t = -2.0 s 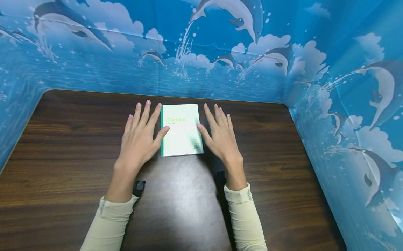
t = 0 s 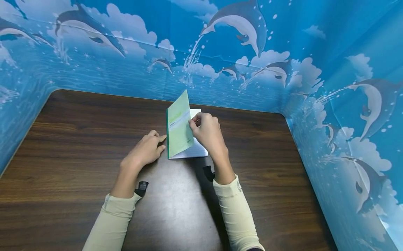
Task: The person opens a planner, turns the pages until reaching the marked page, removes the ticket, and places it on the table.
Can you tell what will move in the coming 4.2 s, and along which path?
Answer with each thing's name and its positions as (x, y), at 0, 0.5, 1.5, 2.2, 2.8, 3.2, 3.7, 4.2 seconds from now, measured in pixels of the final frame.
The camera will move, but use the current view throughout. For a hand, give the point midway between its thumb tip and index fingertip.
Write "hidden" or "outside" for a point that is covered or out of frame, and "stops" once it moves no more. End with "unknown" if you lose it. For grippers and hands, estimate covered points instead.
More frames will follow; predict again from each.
green-covered planner notebook: (185, 133) (183, 134) (165, 134) (166, 136) stops
left hand: (160, 140) (140, 135) (117, 136) (119, 141) stops
right hand: (186, 123) (154, 121) (147, 142) (151, 139) (191, 117) (192, 119) (192, 118) (196, 121)

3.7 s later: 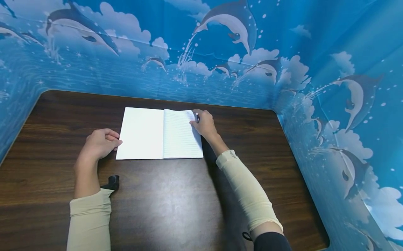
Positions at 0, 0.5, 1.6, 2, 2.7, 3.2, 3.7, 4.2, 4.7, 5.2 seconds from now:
right hand: (187, 116) (191, 119) (172, 98) (147, 98) (123, 112) (122, 120) (146, 113) (186, 111) (189, 117) (188, 118)

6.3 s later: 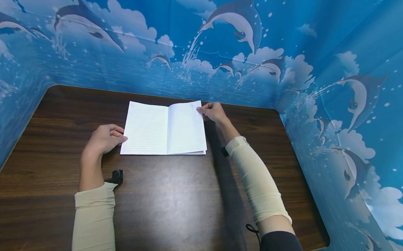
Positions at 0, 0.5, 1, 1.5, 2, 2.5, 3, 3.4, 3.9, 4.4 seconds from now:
right hand: (194, 110) (187, 102) (170, 95) (144, 94) (131, 101) (127, 112) (126, 116) (141, 107) (179, 100) (192, 113)

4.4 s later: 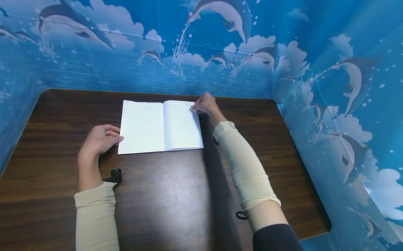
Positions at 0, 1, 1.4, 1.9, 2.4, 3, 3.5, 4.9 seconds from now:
right hand: (187, 108) (187, 112) (188, 111) (189, 108) (186, 102) (169, 93) (146, 92) (123, 118)

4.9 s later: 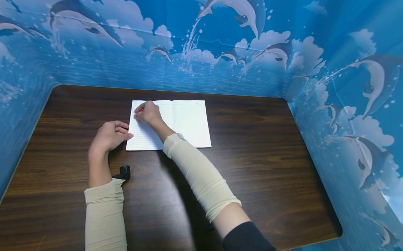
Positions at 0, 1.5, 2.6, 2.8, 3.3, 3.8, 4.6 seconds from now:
right hand: (131, 115) (195, 102) (195, 107) (197, 103) (195, 97) (180, 89) (143, 91)

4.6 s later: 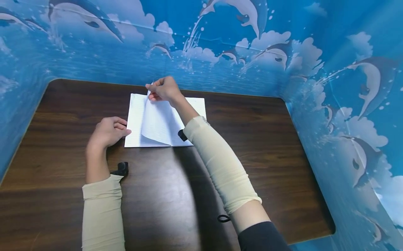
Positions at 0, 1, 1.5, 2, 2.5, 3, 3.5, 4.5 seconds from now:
right hand: (142, 87) (131, 109) (154, 98) (193, 100) (194, 106) (193, 106) (195, 100) (179, 88)

